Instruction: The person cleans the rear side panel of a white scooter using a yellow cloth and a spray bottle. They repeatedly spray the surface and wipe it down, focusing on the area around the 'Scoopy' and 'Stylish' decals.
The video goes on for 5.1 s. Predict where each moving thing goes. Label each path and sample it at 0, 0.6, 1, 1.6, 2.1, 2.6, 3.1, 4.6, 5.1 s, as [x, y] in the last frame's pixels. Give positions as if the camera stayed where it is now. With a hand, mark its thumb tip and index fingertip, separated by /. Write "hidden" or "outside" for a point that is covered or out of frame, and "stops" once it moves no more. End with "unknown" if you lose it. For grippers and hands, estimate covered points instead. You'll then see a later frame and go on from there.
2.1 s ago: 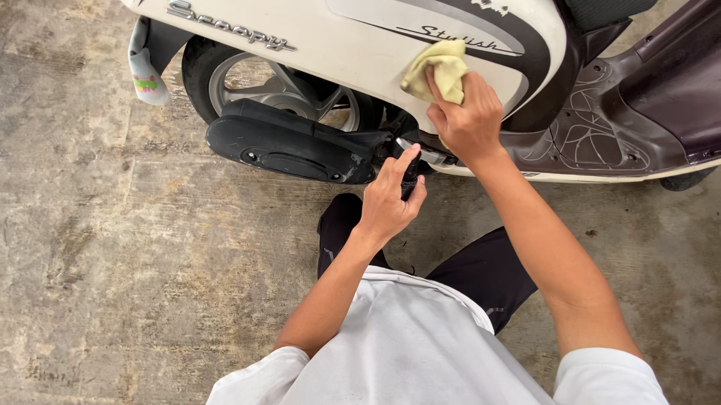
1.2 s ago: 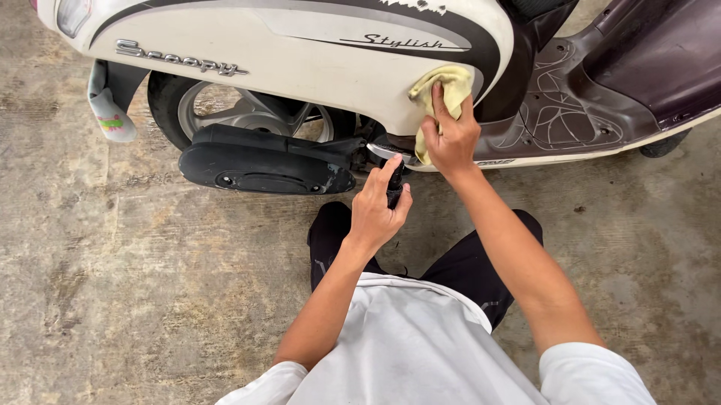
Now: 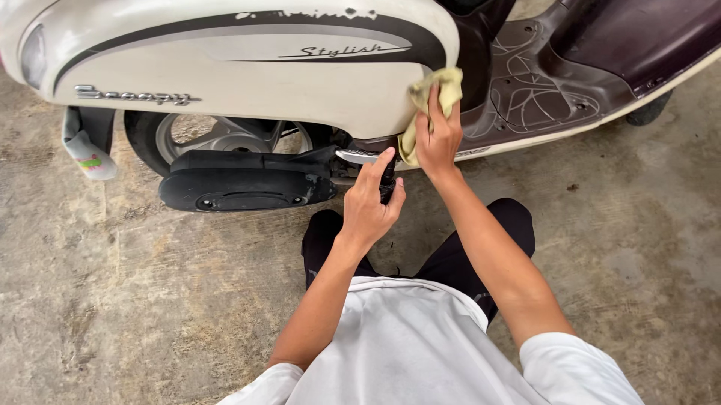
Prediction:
yellow cloth: [434, 98] [433, 84] [432, 96] [418, 134] [434, 106] [422, 117] [395, 107] [370, 89] [353, 91]
small black spray bottle: [385, 181] [391, 179] [384, 179] [365, 160] [367, 155] [376, 160] [369, 167] [357, 173] [351, 176]
left hand: [400, 181]/[389, 149] [406, 179]/[396, 145] [396, 179]/[386, 146] [378, 157]/[362, 127] [378, 149]/[362, 120] [392, 160]/[367, 134] [386, 170]/[360, 153] [371, 178]/[346, 158] [365, 181]/[340, 160]
right hand: [422, 116]/[431, 89] [419, 107]/[432, 79] [418, 119]/[427, 92] [409, 145]/[410, 119] [421, 117]/[430, 90] [408, 134]/[414, 108] [392, 131]/[381, 104] [379, 110]/[380, 102] [363, 104]/[360, 98]

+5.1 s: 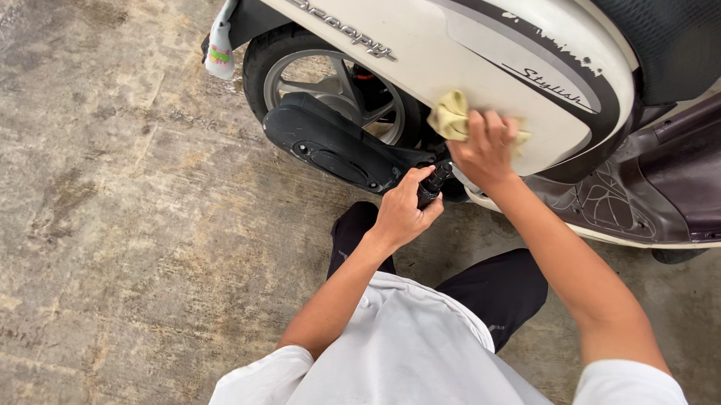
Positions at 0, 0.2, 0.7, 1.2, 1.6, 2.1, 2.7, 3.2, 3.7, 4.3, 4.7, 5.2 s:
yellow cloth: [454, 117] [457, 122] [447, 115] [427, 97] [424, 91] [482, 117] [474, 115] [487, 108] [489, 103] [493, 80] [522, 126] [527, 131]
small black spray bottle: [430, 187] [424, 189] [418, 188] [415, 186] [415, 184] [417, 186] [426, 188] [425, 189] [427, 191] [434, 194] [440, 199] [444, 203]
left hand: [439, 196]/[430, 168] [436, 196]/[425, 167] [430, 196]/[419, 168] [428, 192]/[416, 164] [427, 191]/[415, 164] [429, 193]/[418, 166] [436, 197]/[426, 169] [437, 198]/[426, 171] [438, 199]/[428, 172] [444, 204]/[436, 176] [450, 209]/[445, 180] [453, 213]/[449, 184]
right hand: [456, 132]/[457, 126] [461, 134]/[463, 128] [450, 130]/[453, 125] [430, 112]/[434, 103] [425, 111]/[430, 103] [476, 137]/[476, 118] [468, 145]/[464, 103] [462, 128]/[483, 104] [482, 124]/[482, 100] [475, 107]/[485, 89] [493, 134]/[518, 112] [501, 140]/[525, 117]

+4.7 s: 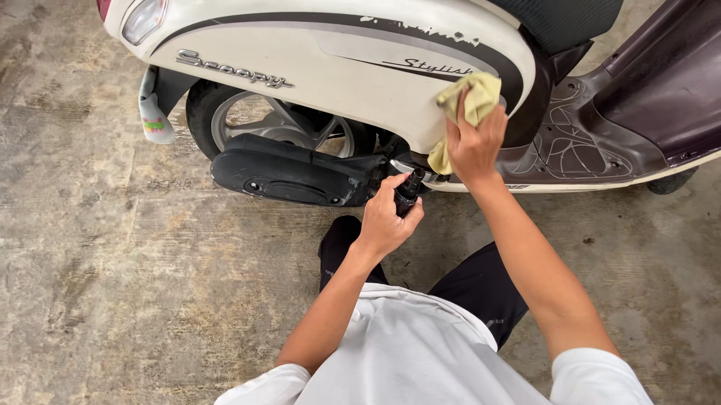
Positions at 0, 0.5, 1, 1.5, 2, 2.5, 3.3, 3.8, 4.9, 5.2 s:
yellow cloth: [471, 99] [480, 102] [501, 82] [483, 118] [493, 115] [491, 115] [517, 100] [503, 76] [488, 110] [455, 99]
small black spray bottle: [407, 195] [413, 197] [423, 186] [462, 99] [482, 81] [491, 72] [465, 131] [422, 140] [418, 112] [425, 124]
left hand: [420, 201]/[406, 175] [425, 204]/[412, 178] [436, 192]/[424, 160] [466, 114]/[480, 49] [480, 99]/[503, 34] [492, 92]/[510, 27] [469, 147]/[480, 82] [429, 152]/[437, 91] [424, 130]/[432, 67] [431, 136]/[440, 77]
right hand: [447, 114]/[462, 87] [459, 117]/[473, 89] [475, 95]/[496, 67] [463, 125]/[484, 100] [471, 122]/[492, 97] [470, 124]/[488, 99] [502, 96]/[520, 75] [489, 71]/[503, 52] [468, 112]/[483, 92] [435, 120]/[447, 83]

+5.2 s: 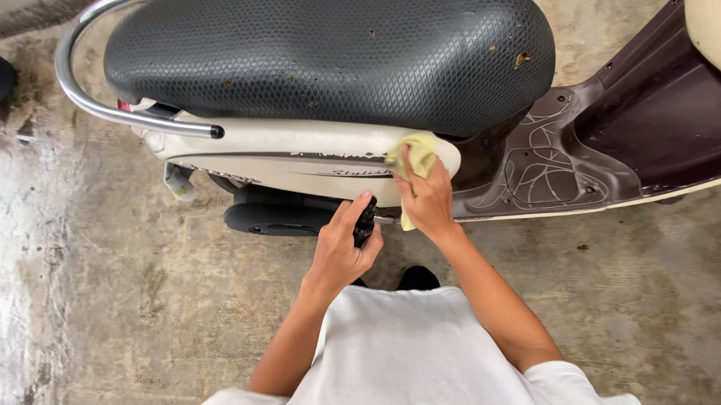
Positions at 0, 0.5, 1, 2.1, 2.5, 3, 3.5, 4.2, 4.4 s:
yellow cloth: [413, 158] [420, 155] [417, 157] [426, 154] [431, 148] [388, 131] [361, 127] [372, 137] [386, 137]
small black spray bottle: [363, 223] [339, 225] [339, 228] [327, 231] [316, 219] [309, 221] [308, 219] [294, 208] [294, 189]
left hand: [376, 221]/[367, 188] [353, 230]/[344, 198] [354, 231]/[345, 200] [343, 232]/[331, 200] [332, 223]/[317, 186] [327, 224]/[306, 189] [326, 221]/[302, 186] [313, 211]/[289, 175] [311, 197]/[285, 155]
right hand: [398, 177]/[403, 146] [413, 184]/[409, 153] [410, 183]/[409, 156] [404, 157]/[415, 133] [406, 164]/[421, 131] [380, 161]/[379, 123] [369, 153]/[355, 125] [379, 163]/[364, 142] [395, 167]/[379, 138]

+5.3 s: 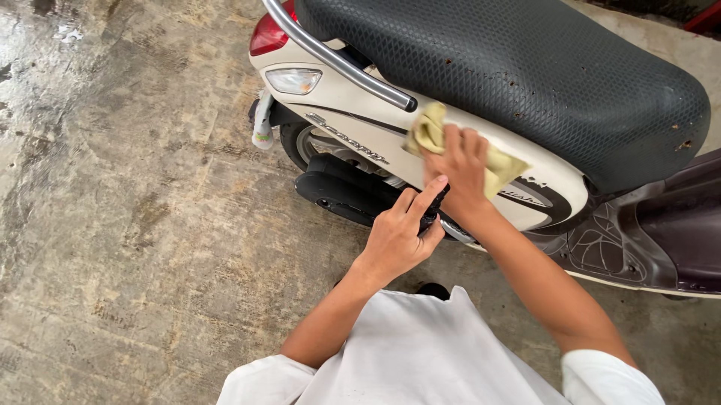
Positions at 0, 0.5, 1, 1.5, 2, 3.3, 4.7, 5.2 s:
yellow cloth: [442, 135] [435, 125] [442, 119] [473, 92] [484, 114] [507, 146] [523, 144] [539, 136]
small black spray bottle: [430, 209] [429, 218] [433, 226] [412, 263] [381, 275] [452, 296] [400, 276] [423, 282]
left hand: [438, 219]/[442, 176] [436, 227]/[438, 183] [441, 236]/[449, 196] [420, 265]/[423, 239] [395, 275]/[387, 255] [459, 290]/[471, 275] [412, 279]/[415, 255] [432, 281]/[443, 262]
right hand: [434, 157]/[427, 141] [424, 144]/[427, 137] [434, 136]/[437, 126] [477, 109]/[462, 91] [466, 125]/[464, 116] [486, 166]/[506, 144] [510, 162]/[524, 142] [523, 151]/[545, 128]

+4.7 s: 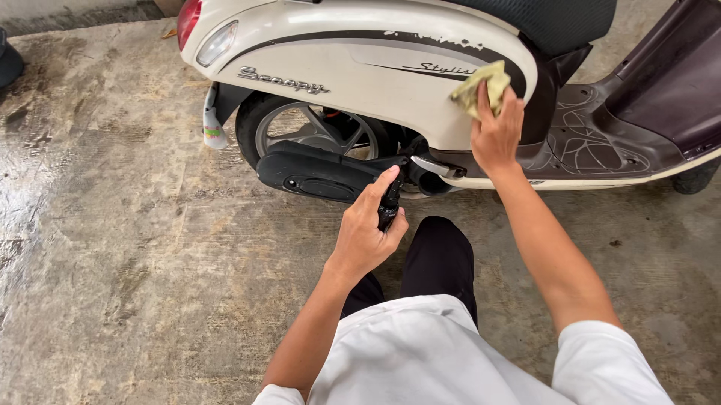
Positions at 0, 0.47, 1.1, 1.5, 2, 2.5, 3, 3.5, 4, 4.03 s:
yellow cloth: [481, 88] [490, 70] [493, 37] [482, 79] [452, 72] [425, 50] [407, 46] [460, 110] [403, 116] [403, 116]
small black spray bottle: [388, 204] [411, 196] [425, 196] [408, 199] [402, 207] [394, 206] stops
left hand: [403, 211]/[394, 167] [422, 201]/[420, 158] [435, 203]/[434, 157] [422, 207]/[417, 162] [416, 213]/[408, 168] [410, 212]/[399, 167] stops
right hand: [478, 112]/[480, 82] [483, 92]/[491, 57] [483, 52]/[490, 26] [473, 107]/[473, 73] [454, 98]/[450, 70] [426, 79]/[412, 59] [407, 71]/[397, 52] [460, 133]/[450, 109] [411, 124]/[395, 108] [411, 121]/[395, 104]

